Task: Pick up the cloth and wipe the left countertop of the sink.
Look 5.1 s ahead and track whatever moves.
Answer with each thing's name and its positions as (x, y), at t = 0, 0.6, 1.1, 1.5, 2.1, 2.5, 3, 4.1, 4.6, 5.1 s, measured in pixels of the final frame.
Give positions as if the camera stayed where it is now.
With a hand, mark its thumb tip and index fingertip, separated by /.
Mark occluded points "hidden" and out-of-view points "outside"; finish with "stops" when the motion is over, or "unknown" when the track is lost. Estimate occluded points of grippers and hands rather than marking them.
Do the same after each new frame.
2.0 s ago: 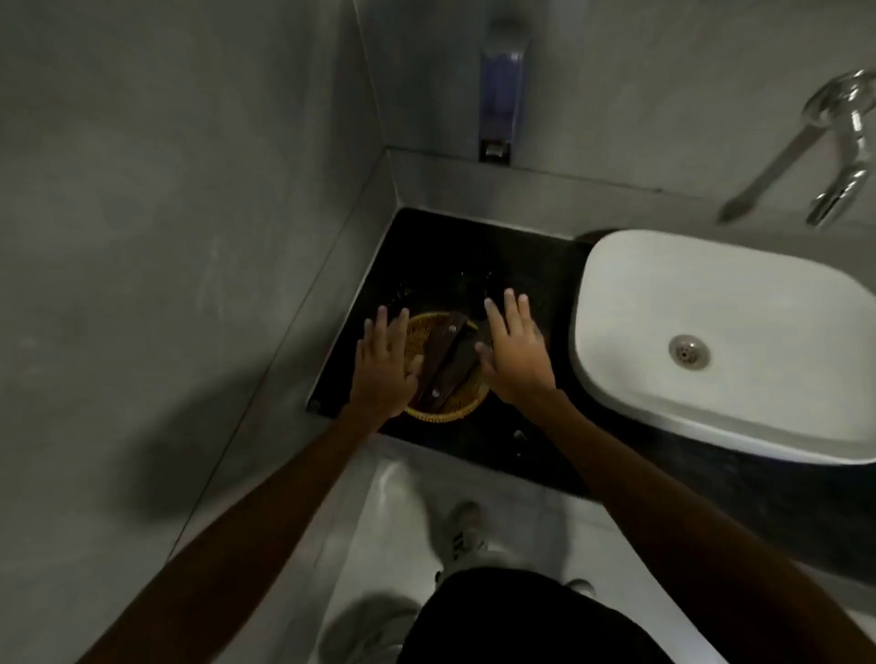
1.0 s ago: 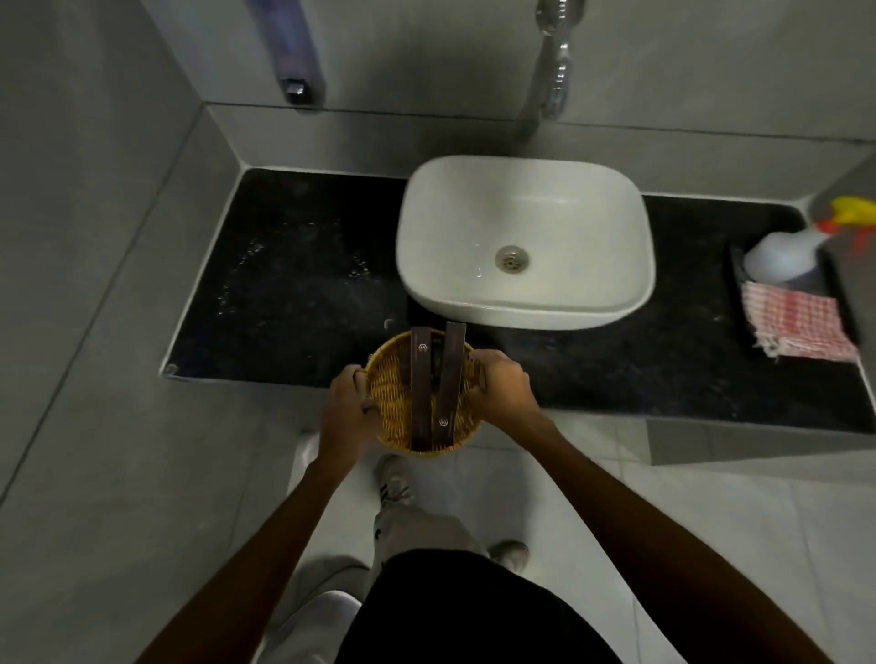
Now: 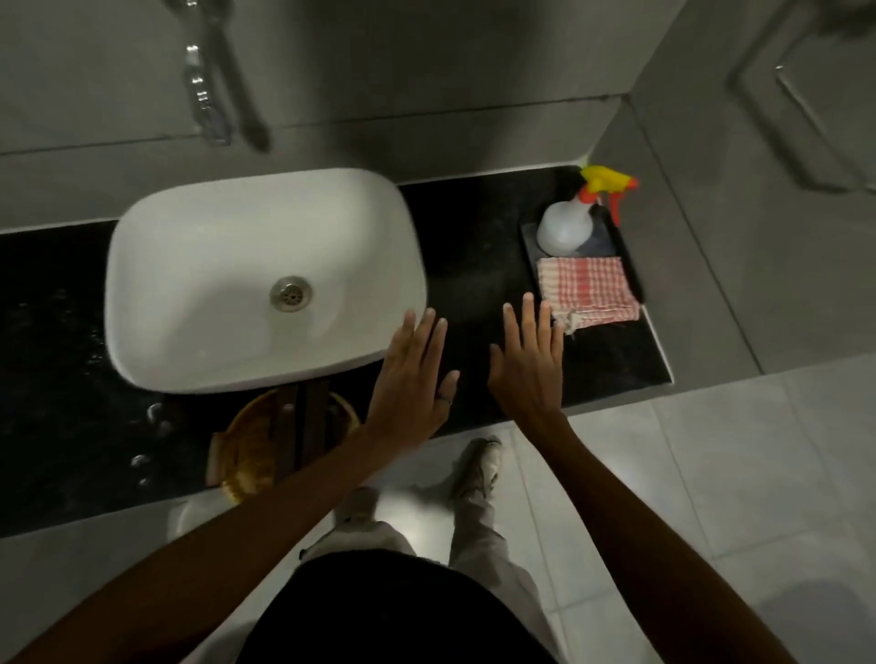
red and white checked cloth: (589, 292) (576, 287) (546, 261) (165, 296) (106, 474) (145, 458) (117, 402) outside outside outside
left hand: (453, 374)/(438, 326) (562, 309)/(555, 272) (523, 266)/(522, 247) (101, 306)/(108, 282) (39, 461)/(35, 438) (41, 422)/(6, 392) (55, 417)/(22, 391) (49, 416)/(5, 386) outside (13, 346)/outside
right hand: (495, 351)/(513, 311) (588, 284)/(609, 279) (533, 248)/(533, 232) (194, 289)/(202, 276) (132, 453)/(163, 425) (105, 450)/(188, 416) (86, 404)/(156, 362) outside (76, 367)/(116, 326) (79, 358)/(112, 319)

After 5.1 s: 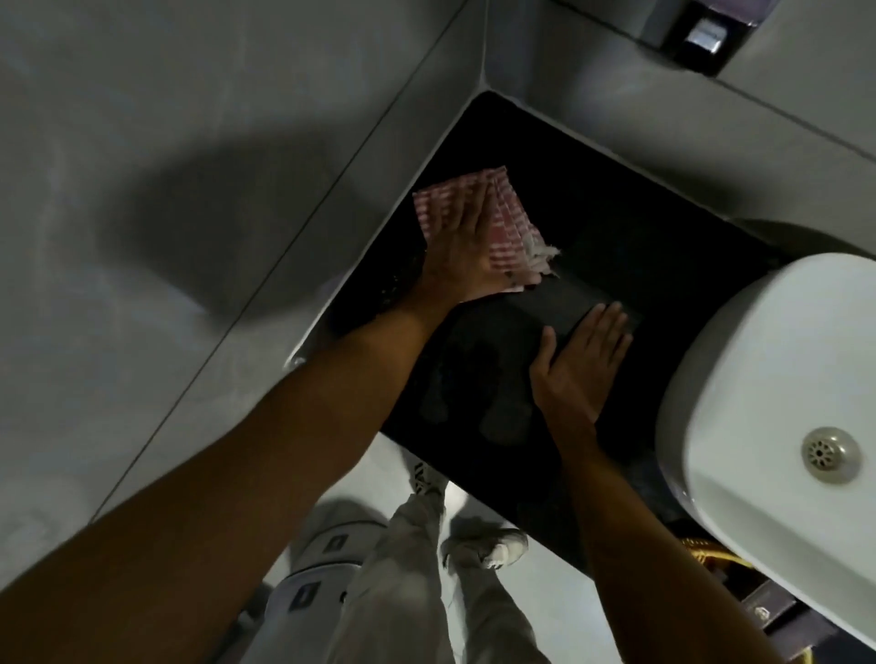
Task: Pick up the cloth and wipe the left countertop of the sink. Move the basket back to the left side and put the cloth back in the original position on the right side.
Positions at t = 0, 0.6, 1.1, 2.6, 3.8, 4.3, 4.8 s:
round wicker basket with tools: (757, 600) (757, 600) (757, 600) (757, 600) (595, 568) (453, 399) (456, 397)
red and white checked cloth: (479, 230) (344, 333) (373, 374) (525, 278) (518, 281) (518, 281) (524, 277)
left hand: (526, 287)/(469, 202) (395, 349)/(342, 314) (418, 404)/(371, 367) (470, 268)/(466, 225) (531, 566)/(537, 499) (388, 393)/(391, 335) (500, 274)/(454, 232)
right hand: (554, 333)/(606, 313) (552, 333)/(607, 311) (540, 338)/(602, 316) (568, 312)/(600, 280) (662, 637)/(670, 659) (507, 442)/(522, 445) (551, 292)/(562, 303)

